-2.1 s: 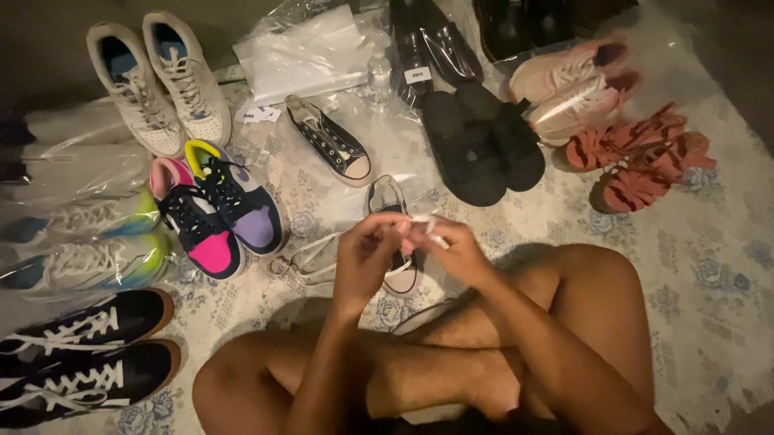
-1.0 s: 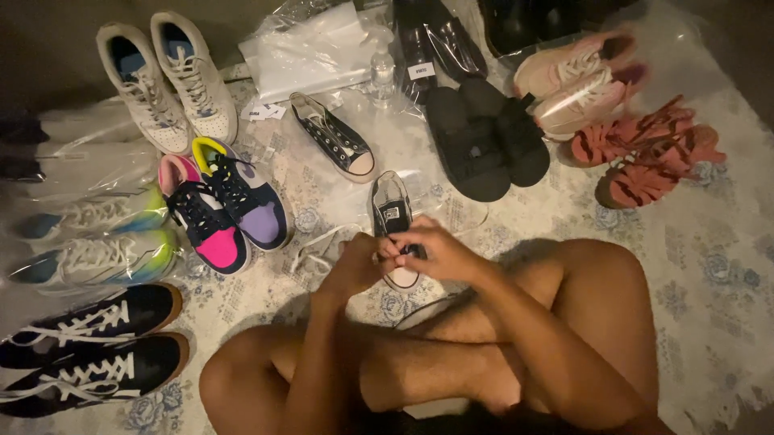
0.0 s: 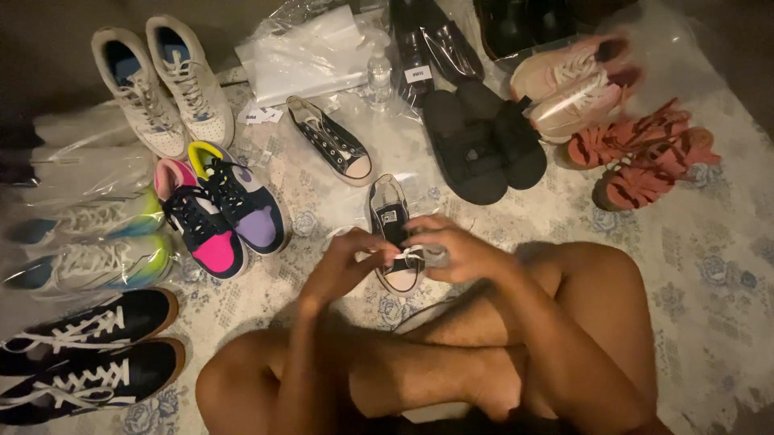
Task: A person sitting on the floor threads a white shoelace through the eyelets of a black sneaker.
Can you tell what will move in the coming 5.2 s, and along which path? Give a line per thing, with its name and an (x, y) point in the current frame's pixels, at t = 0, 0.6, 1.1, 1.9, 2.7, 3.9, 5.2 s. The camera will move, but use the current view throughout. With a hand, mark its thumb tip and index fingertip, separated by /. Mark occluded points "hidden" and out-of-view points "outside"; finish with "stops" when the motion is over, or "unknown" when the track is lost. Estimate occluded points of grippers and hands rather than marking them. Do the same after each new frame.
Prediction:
white shoelace: (408, 254) (415, 244) (403, 253) (424, 245) (398, 260) (458, 248) (457, 249)
left hand: (389, 259)/(397, 255) (351, 249)/(361, 244) (391, 261)/(399, 251) (350, 251)/(361, 244) (389, 262)/(391, 252) (385, 247)/(395, 243) (383, 259)/(387, 256)
right hand: (425, 272)/(407, 247) (472, 247)/(475, 247) (416, 259)/(398, 238) (499, 238)/(504, 240) (402, 262)/(399, 266) (397, 252)/(392, 254) (405, 264)/(394, 258)

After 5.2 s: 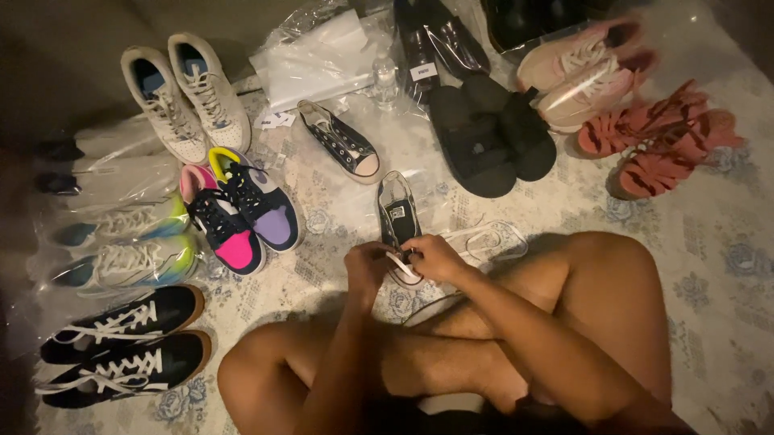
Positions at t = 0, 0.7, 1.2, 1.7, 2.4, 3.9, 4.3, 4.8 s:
white shoelace: (466, 245) (466, 245) (468, 245) (469, 244) (474, 243) (421, 240) (428, 231) (433, 241)
left hand: (393, 257)/(396, 253) (393, 257)/(396, 253) (397, 259)/(397, 258) (399, 264)/(394, 255) (388, 251)/(386, 248) (430, 263)/(431, 257) (430, 267)/(429, 264) (420, 301)/(415, 287)
right hand: (413, 260)/(403, 255) (411, 258)/(402, 258) (411, 258)/(406, 264) (415, 261)/(410, 256) (421, 259)/(421, 258) (436, 229)/(432, 235) (461, 185)/(449, 183) (476, 173)/(470, 174)

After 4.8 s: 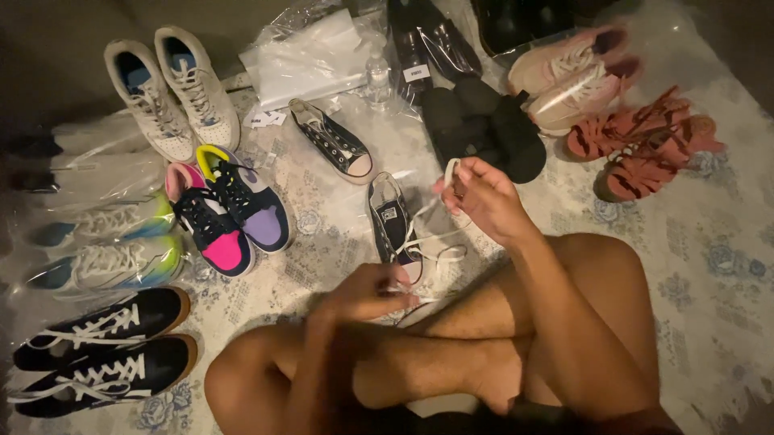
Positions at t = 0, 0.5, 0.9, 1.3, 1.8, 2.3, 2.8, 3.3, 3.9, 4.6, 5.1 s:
white shoelace: (423, 242) (409, 241) (409, 244) (409, 244) (404, 249) (406, 249) (388, 243) (401, 252) (387, 260) (399, 242) (405, 243)
left hand: (411, 302)/(405, 288) (284, 267)/(311, 246) (354, 296)/(350, 295) (375, 291)/(378, 293) (396, 310)/(388, 301) (396, 265)/(396, 258) (402, 234)/(396, 242) (349, 226)/(360, 230) (391, 252)/(374, 235) (337, 218)/(344, 245) (317, 221)/(328, 221)
right hand: (466, 173)/(460, 174) (480, 160)/(477, 161) (475, 164)/(472, 163) (464, 170)/(462, 167) (423, 234)/(418, 213) (428, 227)/(418, 221) (388, 231)/(382, 218) (423, 252)/(418, 243) (377, 250)/(378, 253) (447, 197)/(450, 213) (472, 176)/(477, 194)

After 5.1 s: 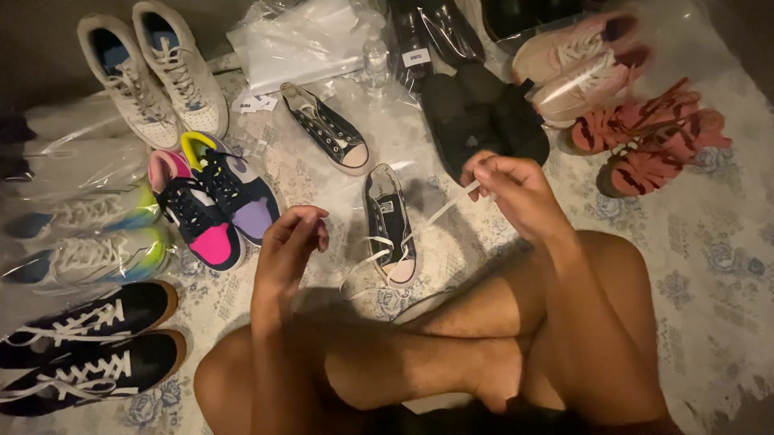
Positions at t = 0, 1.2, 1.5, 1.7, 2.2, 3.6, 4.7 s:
white shoelace: (405, 239) (402, 237) (400, 242) (399, 242) (400, 239) (387, 243) (381, 246)
left hand: (311, 213)/(323, 213) (335, 239)/(353, 230) (345, 236)/(348, 209) (329, 214)/(339, 206) (279, 197)/(288, 188) (389, 218)/(386, 207) (381, 215)/(380, 205)
right hand: (479, 170)/(484, 190) (439, 189)/(438, 173) (419, 204)/(415, 193) (425, 201)/(417, 193) (432, 188)/(423, 182) (396, 212)/(392, 208) (384, 229)/(380, 220)

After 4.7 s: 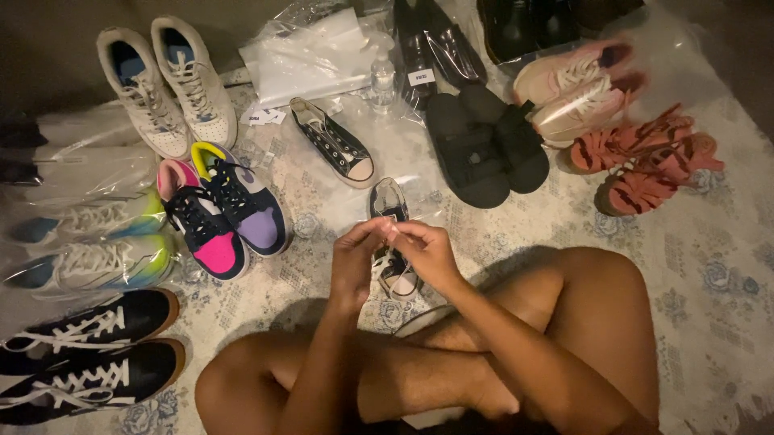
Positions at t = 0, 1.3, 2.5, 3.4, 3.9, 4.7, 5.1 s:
white shoelace: (387, 256) (386, 260) (363, 242) (392, 237) (393, 224) (387, 209) (398, 201)
left hand: (388, 225)/(387, 216) (383, 229)/(388, 220) (266, 204)/(269, 198) (421, 270)/(378, 239) (420, 270)/(376, 240) (404, 270)/(373, 242) (424, 246)/(413, 217)
right hand: (390, 239)/(387, 230) (390, 244)/(382, 246) (395, 259)/(389, 270) (395, 225)/(386, 231) (373, 178)/(360, 184) (381, 146)/(367, 157) (396, 138)/(382, 149)

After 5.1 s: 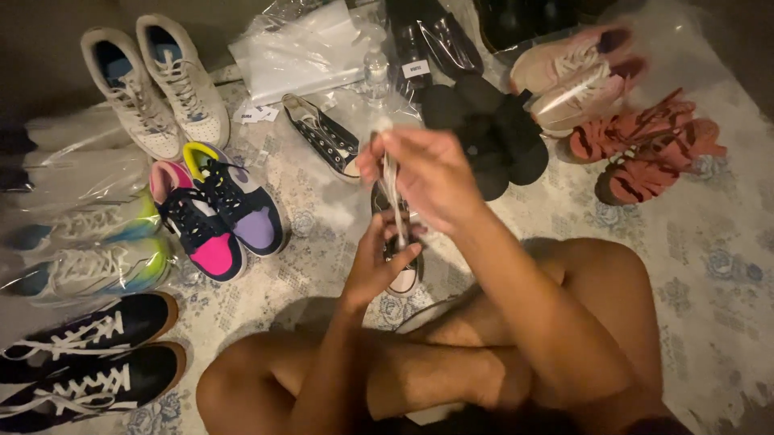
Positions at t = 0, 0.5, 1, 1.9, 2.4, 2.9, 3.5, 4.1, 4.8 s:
white shoelace: (394, 199) (402, 192) (394, 221) (387, 226) (386, 224) (390, 223) (397, 223) (390, 223) (388, 223)
left hand: (422, 244)/(411, 215) (423, 267)/(423, 272) (411, 256)/(425, 250) (391, 220)/(388, 232) (390, 225)/(392, 235) (398, 257)/(386, 259) (405, 259)/(390, 259) (399, 249)/(394, 254) (396, 255)/(398, 254)
right hand: (389, 136)/(374, 148) (396, 88)/(385, 92) (391, 179)/(387, 190) (417, 365)/(424, 344) (420, 357)/(420, 346) (412, 273)/(411, 267) (427, 260)/(427, 264) (412, 266)/(419, 248) (415, 272)/(419, 260)

